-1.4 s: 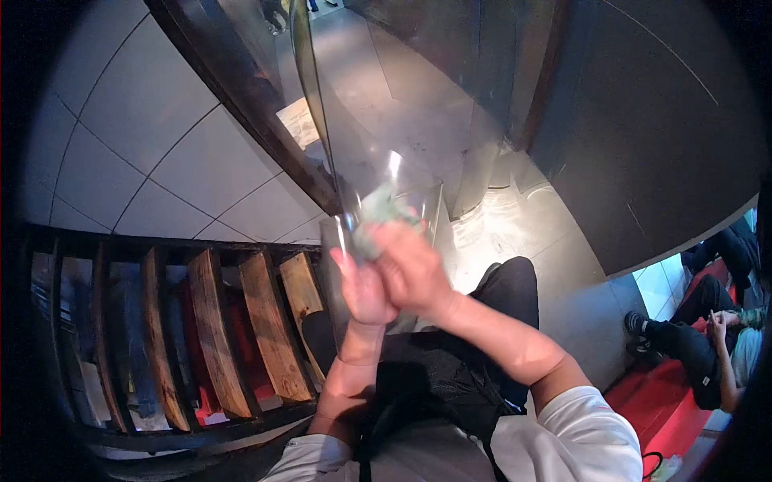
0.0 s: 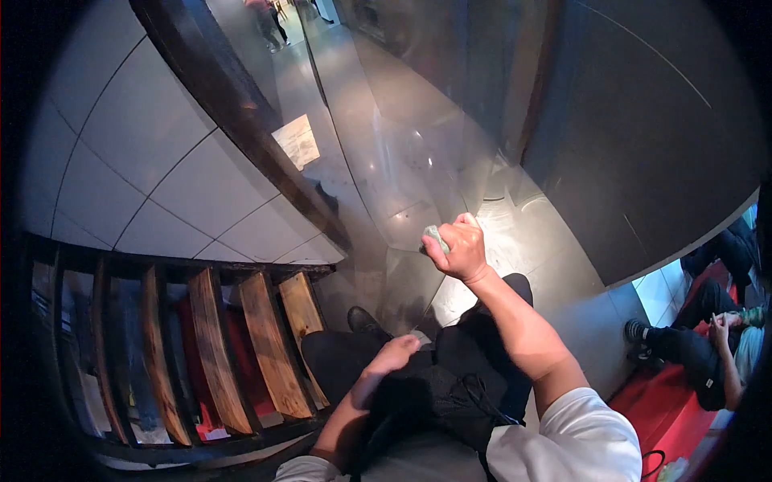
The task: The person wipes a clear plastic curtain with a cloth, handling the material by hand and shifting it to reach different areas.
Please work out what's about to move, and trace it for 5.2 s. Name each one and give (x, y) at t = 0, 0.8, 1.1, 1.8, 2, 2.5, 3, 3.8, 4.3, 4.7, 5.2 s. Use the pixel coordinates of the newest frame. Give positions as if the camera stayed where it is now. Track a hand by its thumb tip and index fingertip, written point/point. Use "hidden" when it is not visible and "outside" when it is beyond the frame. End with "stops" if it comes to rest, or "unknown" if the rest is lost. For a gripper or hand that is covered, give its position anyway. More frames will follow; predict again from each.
light green cloth: (435, 236) (445, 286) (476, 201) (425, 186) (433, 222) (431, 302) (454, 248) outside (399, 157) (411, 172) (422, 246)
clear plastic strip curtain: (404, 169) (406, 174) (389, 168) (374, 172) (371, 173) (371, 183) (375, 121) (352, 102) (355, 94) (359, 87) (370, 88)
left hand: (414, 335)/(414, 329) (407, 259)/(382, 212) (374, 271)/(365, 218) (381, 276)/(383, 223) (373, 271)/(378, 222) (348, 260)/(355, 219) (372, 250)/(344, 212) (432, 232)/(404, 202) (428, 224)/(403, 193) (436, 293)/(405, 259) (425, 294)/(395, 259)
right hand: (423, 240)/(443, 246) (459, 264)/(464, 264) (506, 183)/(482, 172) (424, 181)/(418, 178) (426, 223)/(424, 215) (431, 299)/(424, 293) (457, 245)/(453, 231) outside (413, 158)/(415, 159) (428, 172)/(420, 172) (426, 254)/(430, 250)

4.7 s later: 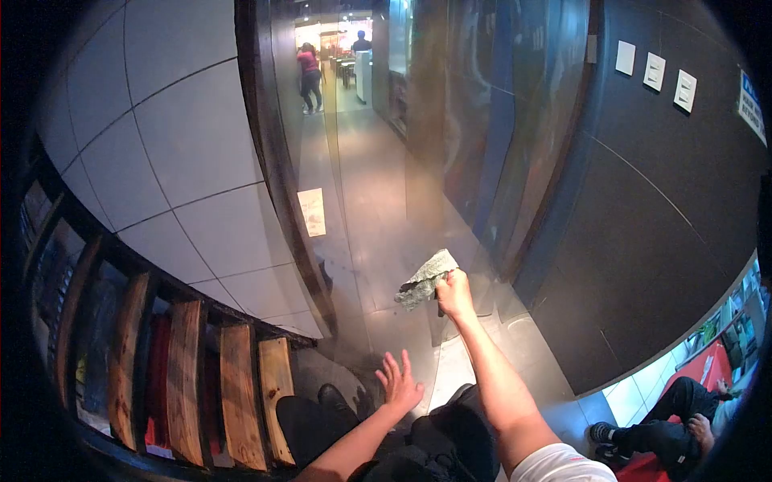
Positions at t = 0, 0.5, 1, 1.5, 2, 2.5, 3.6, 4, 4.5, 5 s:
light green cloth: (426, 278) (414, 342) (434, 365) (444, 361) (441, 358) (444, 362) (401, 151) (409, 77) (400, 281) outside
clear plastic strip curtain: (398, 193) (403, 194) (442, 187) (444, 190) (443, 194) (452, 196) (427, 209) (406, 202) (416, 185) (421, 182)
left hand: (421, 385)/(400, 351) (413, 384)/(392, 349) (469, 268)/(463, 237) (432, 173)/(402, 165) (430, 159)/(391, 147) (440, 193)/(429, 183) (426, 297)/(419, 264) (402, 297)/(406, 264) (407, 303)/(408, 282) (400, 307)/(405, 279)
right hand: (440, 281)/(433, 280) (417, 350)/(421, 347) (442, 368)/(440, 363) (448, 354)/(443, 351) (449, 350)/(443, 346) (454, 353)/(448, 350) (426, 175)/(405, 132) (420, 105)/(409, 62) (420, 314)/(378, 280) (435, 27)/outside

